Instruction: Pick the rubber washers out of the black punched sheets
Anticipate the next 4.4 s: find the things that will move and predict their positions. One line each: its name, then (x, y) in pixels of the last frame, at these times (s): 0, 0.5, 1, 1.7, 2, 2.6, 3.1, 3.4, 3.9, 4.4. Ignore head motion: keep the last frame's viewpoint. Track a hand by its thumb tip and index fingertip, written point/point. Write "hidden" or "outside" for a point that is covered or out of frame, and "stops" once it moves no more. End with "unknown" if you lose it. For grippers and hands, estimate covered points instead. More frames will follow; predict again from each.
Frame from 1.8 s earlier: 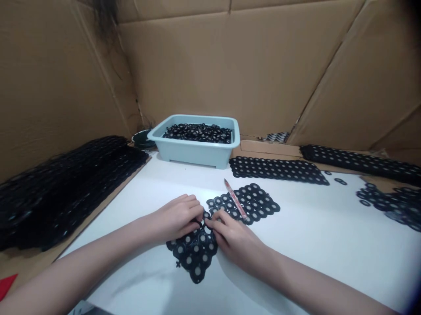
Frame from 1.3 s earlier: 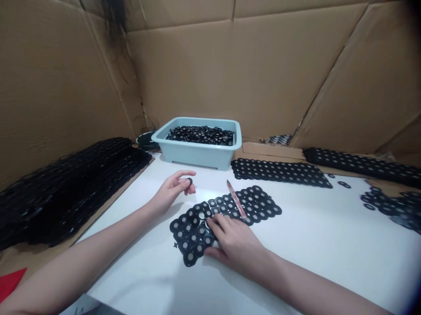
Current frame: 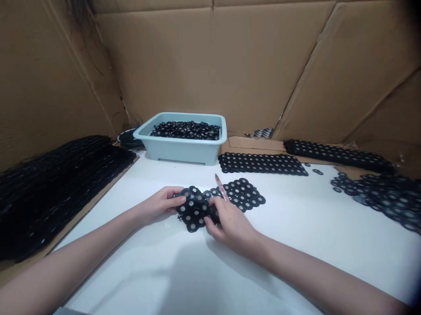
left hand: (188, 198)/(191, 203) (189, 200)/(192, 197) (191, 216)/(198, 205) (178, 187)/(177, 198) (178, 185)/(176, 194) (171, 182)/(173, 193) (199, 218)/(185, 224) (173, 189)/(172, 204) (170, 179)/(172, 186) (172, 180)/(175, 188)
right hand: (209, 218)/(209, 210) (212, 211)/(206, 208) (207, 209)/(209, 220) (204, 205)/(208, 216) (203, 204)/(208, 216) (211, 203)/(213, 211) (208, 208)/(213, 218) (209, 211)/(214, 221) (206, 215)/(210, 223) (211, 209)/(211, 215)

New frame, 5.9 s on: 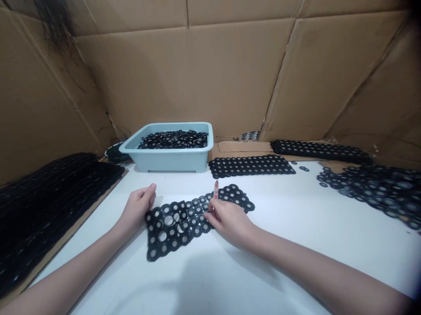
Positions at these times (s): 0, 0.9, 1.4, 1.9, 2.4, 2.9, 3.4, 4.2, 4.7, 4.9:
black punched rubber sheet: (196, 217) (197, 218) (209, 208) (219, 199) (200, 216) (195, 219) (195, 218) (196, 220) (198, 212) (195, 204)
pink craft knife: (216, 192) (223, 192) (227, 193) (231, 193) (224, 186) (221, 186) (218, 186) (210, 189) (235, 166) (233, 170)
left hand: (155, 187)/(149, 203) (165, 199)/(166, 193) (330, 213)/(329, 219) (339, 181)/(336, 175) (195, 211)/(192, 201) (187, 210)/(190, 204) (179, 210)/(191, 201) (193, 215)/(190, 203) (191, 211)/(192, 198) (185, 200)/(189, 188)

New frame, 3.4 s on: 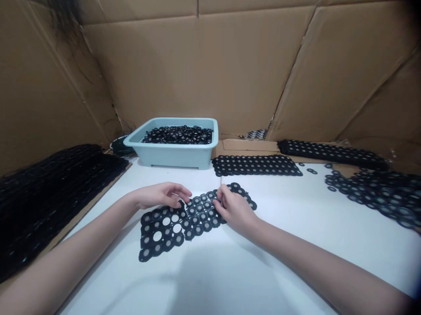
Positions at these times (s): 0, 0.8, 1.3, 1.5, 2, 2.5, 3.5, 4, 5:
black punched rubber sheet: (196, 216) (197, 217) (199, 210) (196, 202) (195, 199) (191, 200) (208, 223) (205, 206) (227, 192)
pink craft knife: (221, 186) (212, 188) (239, 165) (236, 169) (239, 168) (239, 166) (246, 165) (249, 165) (273, 165)
left hand: (180, 207)/(193, 198) (194, 212)/(192, 200) (192, 208)/(194, 196) (187, 197)/(191, 185) (184, 192)/(187, 182) (177, 187)/(183, 186) (189, 229)/(209, 211) (190, 205)/(196, 199) (189, 197)/(194, 190)
right hand: (218, 201)/(219, 201) (219, 195)/(215, 195) (246, 169)/(239, 169) (240, 172)/(238, 175) (240, 173)/(240, 175) (241, 174)/(240, 175) (245, 172)/(243, 172) (246, 173)/(245, 171) (270, 167)/(269, 163)

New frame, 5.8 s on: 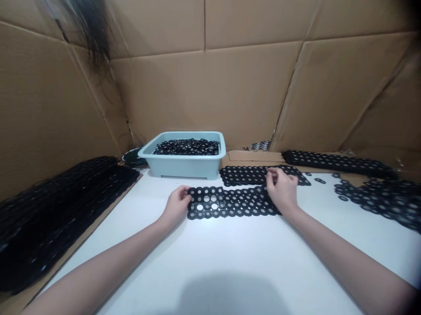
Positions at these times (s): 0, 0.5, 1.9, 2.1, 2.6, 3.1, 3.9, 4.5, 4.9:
pink craft knife: (272, 175) (239, 183) (207, 194) (207, 193) (222, 197) (223, 196) (217, 197) (215, 192) (217, 192)
left hand: (191, 197)/(194, 193) (190, 196)/(194, 189) (193, 191)/(189, 187) (194, 192)/(189, 190) (191, 195)/(193, 191) (193, 194)/(193, 195) (198, 195)/(195, 187) (194, 191)/(190, 185) (200, 191)/(201, 186)
right hand: (269, 175)/(268, 172) (248, 183)/(248, 187) (211, 195)/(211, 194) (210, 195)/(210, 194) (219, 194)/(219, 202) (219, 195)/(220, 203) (217, 193)/(219, 205) (218, 201)/(213, 196) (210, 200)/(210, 198)

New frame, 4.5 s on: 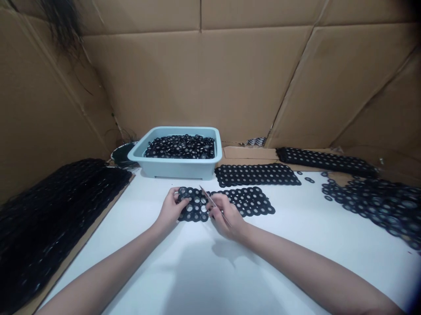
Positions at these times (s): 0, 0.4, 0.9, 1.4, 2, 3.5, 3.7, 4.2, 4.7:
pink craft knife: (210, 200) (213, 199) (211, 199) (211, 203) (318, 179) (202, 204) (201, 207) (205, 203) (199, 208)
left hand: (190, 198)/(185, 190) (195, 200)/(197, 192) (199, 203)/(200, 198) (203, 213)/(205, 212) (186, 194)/(187, 196) (180, 202)/(180, 207) (180, 204)/(180, 210) (179, 202)/(178, 207) (181, 205)/(181, 212)
right hand: (214, 210)/(208, 205) (206, 208)/(205, 204) (204, 211)/(206, 206) (209, 214)/(210, 214) (312, 181)/(311, 187) (197, 202)/(194, 201) (195, 204)/(193, 203) (196, 197)/(196, 199) (192, 203)/(192, 204)

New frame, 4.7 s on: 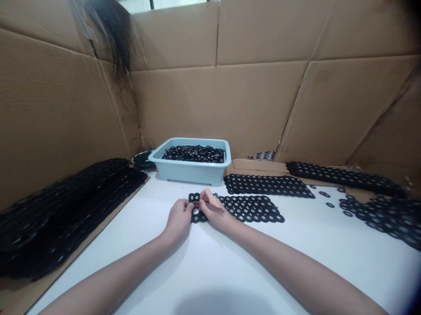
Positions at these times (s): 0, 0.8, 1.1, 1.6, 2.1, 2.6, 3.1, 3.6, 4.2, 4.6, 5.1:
pink craft knife: (208, 206) (212, 200) (212, 200) (212, 205) (211, 206) (206, 213) (211, 206) (210, 207) (208, 212) (215, 199) (213, 208)
left hand: (191, 202)/(191, 209) (189, 196)/(189, 202) (189, 196)/(188, 202) (190, 211)/(189, 203) (187, 206)/(189, 203) (188, 205)/(190, 205) (186, 208)/(187, 208) stops
right hand: (202, 201)/(201, 201) (204, 192)/(204, 194) (204, 193)/(204, 197) (204, 204)/(201, 203) (203, 202)/(201, 203) (201, 205)/(198, 207) (201, 205)/(198, 205) (202, 206)/(198, 205) (199, 207)/(196, 207) (208, 201)/(206, 198) (206, 203)/(204, 202)

